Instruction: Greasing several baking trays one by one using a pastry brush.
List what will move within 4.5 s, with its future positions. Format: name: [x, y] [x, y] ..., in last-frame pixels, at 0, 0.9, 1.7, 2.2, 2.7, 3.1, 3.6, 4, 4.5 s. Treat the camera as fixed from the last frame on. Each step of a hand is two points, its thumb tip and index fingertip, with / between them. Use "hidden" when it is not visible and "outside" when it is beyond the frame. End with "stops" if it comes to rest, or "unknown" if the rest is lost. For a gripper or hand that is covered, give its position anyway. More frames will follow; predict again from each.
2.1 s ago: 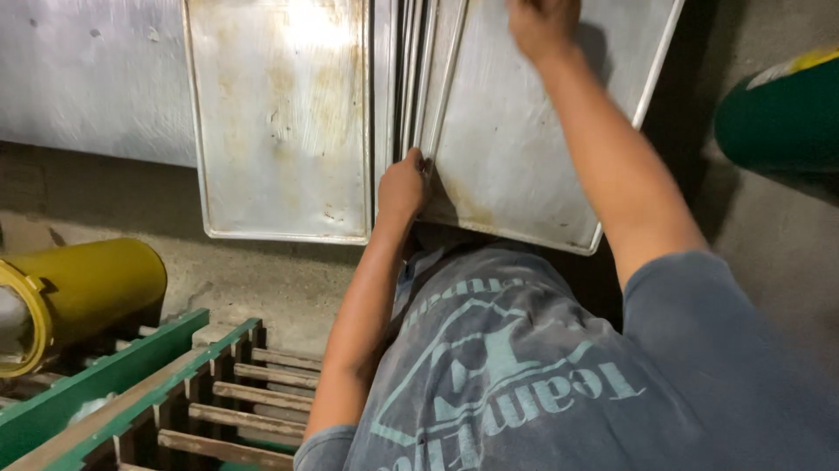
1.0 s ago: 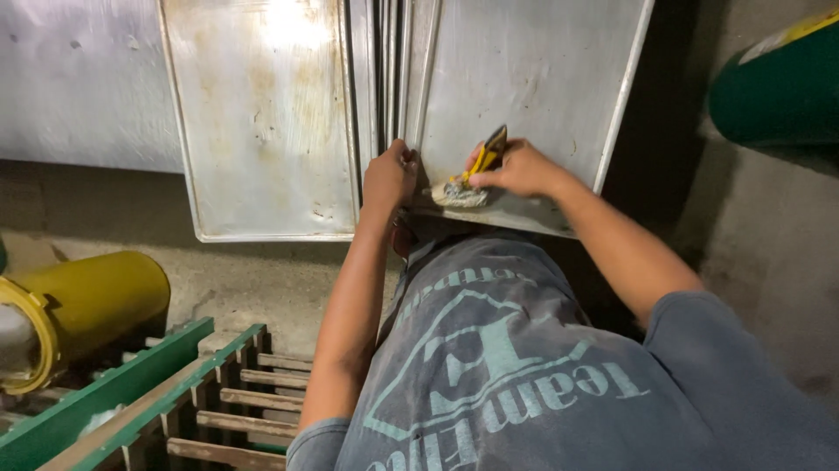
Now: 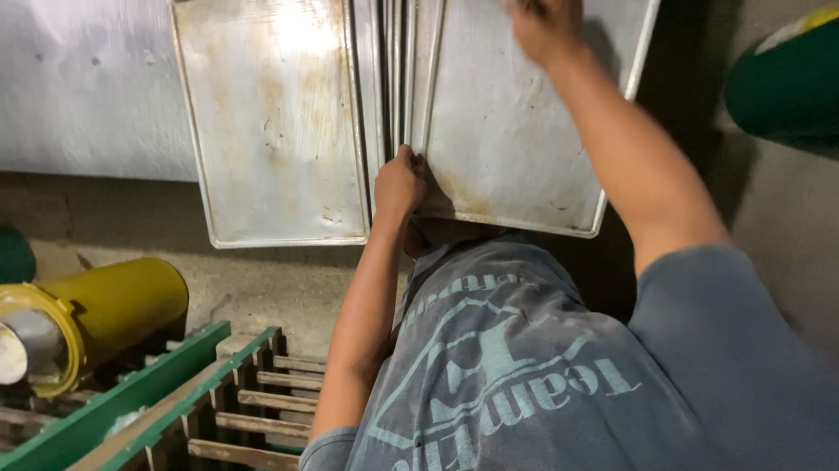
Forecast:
yellow-handled pastry brush: [531, 5] [578, 8] [578, 134] [606, 145] [624, 188] [638, 223] [645, 227] [545, 220] [521, 123]
left hand: [420, 162]/[412, 161] [419, 166]/[411, 162] [423, 166]/[412, 163] [425, 165]/[414, 165] [428, 175]/[421, 175] [441, 172]/[435, 170] [452, 171]/[443, 169] [457, 173]/[447, 170] [448, 169]/[445, 168]
right hand: [499, 27]/[499, 19] [578, 33]/[581, 24] [583, 148]/[583, 133] [604, 158]/[601, 145] unknown

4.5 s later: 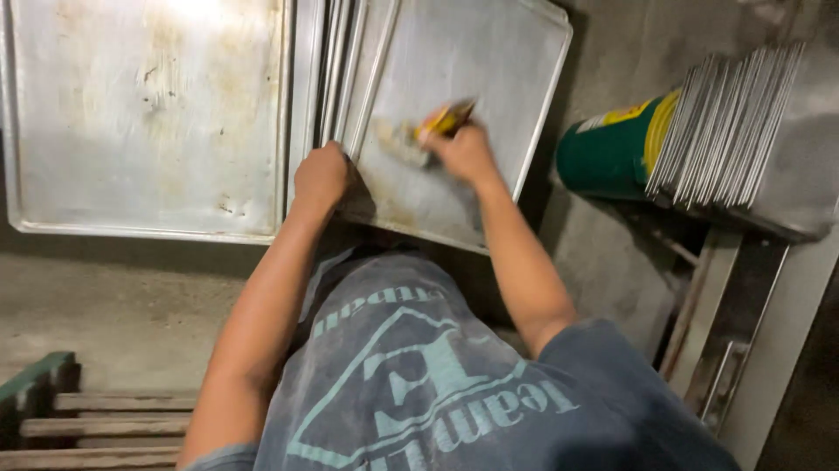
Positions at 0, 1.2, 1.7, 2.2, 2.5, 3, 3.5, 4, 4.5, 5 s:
yellow-handled pastry brush: [426, 131] [522, 177] [555, 179] [388, 151] [347, 139] [333, 139] [541, 164] [419, 171] [431, 74] outside
metal baking tray with yellow-stained corner: [452, 111] [460, 115] [453, 133] [237, 103] [198, 88] [193, 72] [172, 99] stops
left hand: [341, 161]/[336, 160] [351, 169]/[326, 170] [360, 152]/[346, 152] [146, 158]/[138, 158] [93, 149]/[75, 142] [112, 129]/[83, 117] [349, 145]/[328, 111] [347, 129]/[338, 100] [339, 130]/[345, 112] [350, 135]/[366, 103]
right hand: [422, 135]/[427, 128] [540, 175]/[540, 172] [566, 177]/[568, 176] [402, 147]/[408, 139] [353, 136]/[362, 129] [346, 137]/[354, 128] [553, 164]/[557, 162] [425, 177]/[429, 167] [430, 78]/[434, 65] outside

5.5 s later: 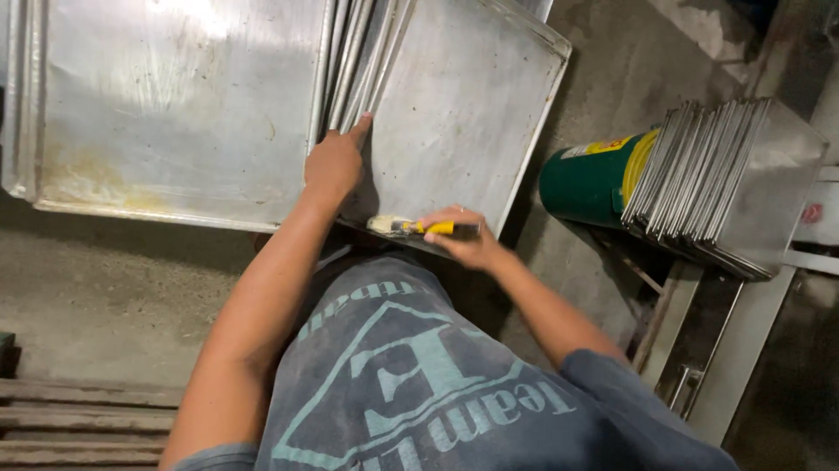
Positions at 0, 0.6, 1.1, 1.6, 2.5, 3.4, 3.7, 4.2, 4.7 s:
yellow-handled pastry brush: [419, 228] [495, 7] [454, 130] [448, 223] [482, 124] [530, 78] [543, 42] [497, 170] [504, 194]
right hand: [429, 234]/[428, 222] [493, 19]/[501, 6] [464, 146]/[457, 135] [458, 229]/[454, 219] [483, 134]/[486, 121] [529, 88]/[531, 73] [536, 55]/[544, 40] [497, 182]/[501, 166] [508, 204]/[504, 194]

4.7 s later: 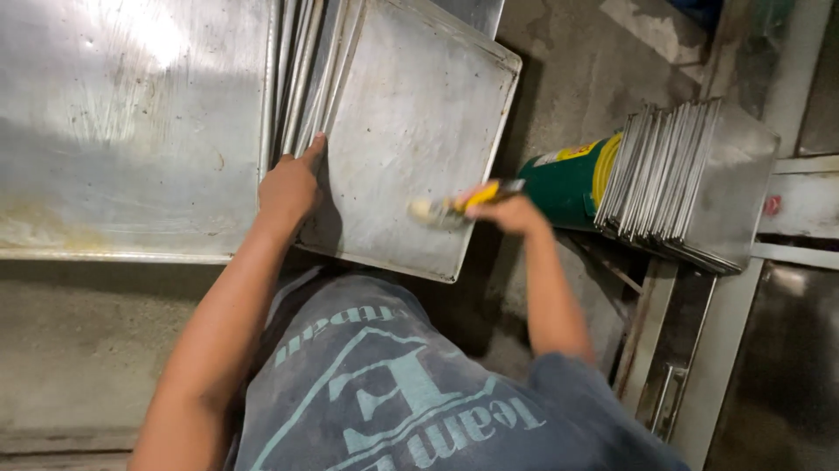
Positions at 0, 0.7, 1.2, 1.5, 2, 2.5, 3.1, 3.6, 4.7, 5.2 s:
yellow-handled pastry brush: [464, 203] [528, 98] [480, 247] [433, 266] [366, 228] [365, 227] [407, 47] [534, 140] [317, 171] [345, 161]
plain silver metal baking tray: [404, 137] [404, 137] [404, 137] [404, 137] [404, 137] [404, 137] [404, 137] [404, 137] [158, 164] [39, 205]
left hand: [305, 184]/[319, 135] [305, 179]/[321, 134] [312, 187]/[323, 136] [308, 184]/[321, 132] [305, 182]/[320, 131] [306, 188]/[320, 135] [298, 178]/[319, 138] [308, 192]/[316, 146] [35, 157]/[33, 173] [56, 143]/[41, 123]
right hand: [468, 213]/[464, 203] [524, 95]/[532, 92] [474, 248]/[481, 245] [423, 271]/[439, 264] [367, 239]/[363, 226] [371, 235]/[365, 222] [423, 37]/[425, 36] [545, 139]/[544, 134] [334, 166]/[334, 156] [361, 163]/[366, 150]

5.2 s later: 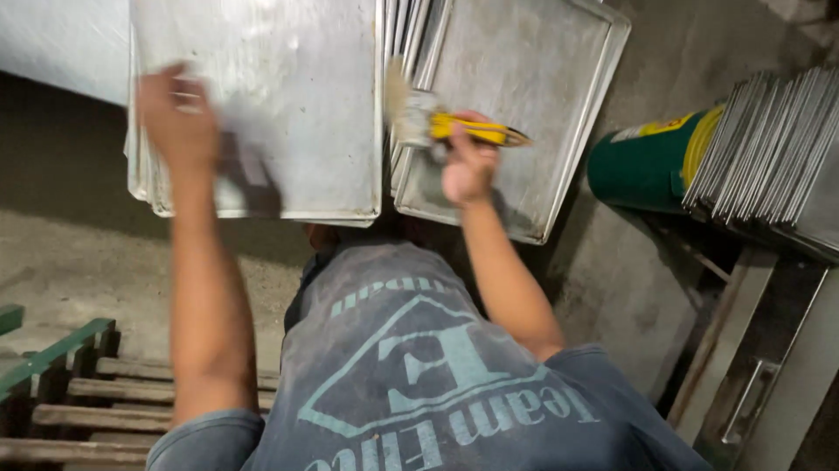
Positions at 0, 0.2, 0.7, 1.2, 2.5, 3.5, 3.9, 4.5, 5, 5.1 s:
yellow-handled pastry brush: [443, 126] [530, 157] [455, 190] [493, 39] [451, 226] [539, 24] [496, 196] [531, 150] [601, 37] [583, 67]
left hand: [199, 93]/[190, 74] [370, 140]/[368, 131] [397, 139]/[394, 139] [398, 138]/[396, 138] [393, 133]/[390, 132] [393, 136]/[390, 136] [396, 134]/[393, 133] [392, 136]/[388, 136] stops
right hand: [459, 129]/[465, 116] [536, 161]/[547, 151] [455, 198]/[453, 187] [490, 50]/[496, 31] [461, 233]/[457, 221] [536, 39]/[543, 24] [502, 204]/[504, 193] [534, 160]/[533, 148] [592, 52]/[601, 39] [576, 81]/[585, 67]

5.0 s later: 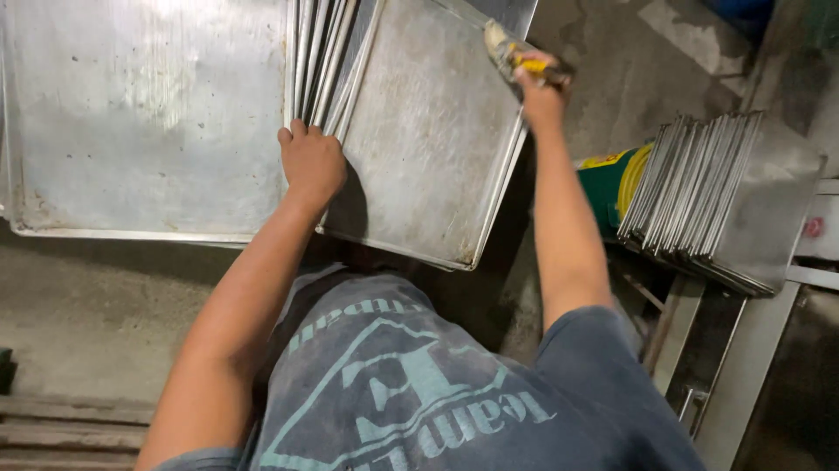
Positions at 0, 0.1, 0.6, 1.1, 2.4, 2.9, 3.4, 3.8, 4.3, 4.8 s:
yellow-handled pastry brush: [522, 60] [507, 86] [454, 237] [529, 122] [462, 245] [392, 234] [426, 81] [424, 7] [540, 62] [511, 177]
right hand: [514, 73]/[522, 62] [503, 99]/[509, 86] [459, 245]/[457, 233] [525, 128]/[531, 114] [461, 255]/[462, 243] [398, 247]/[391, 233] [421, 88]/[426, 75] [429, 0]/[441, 1] [538, 58]/[543, 55] [505, 171]/[528, 169]

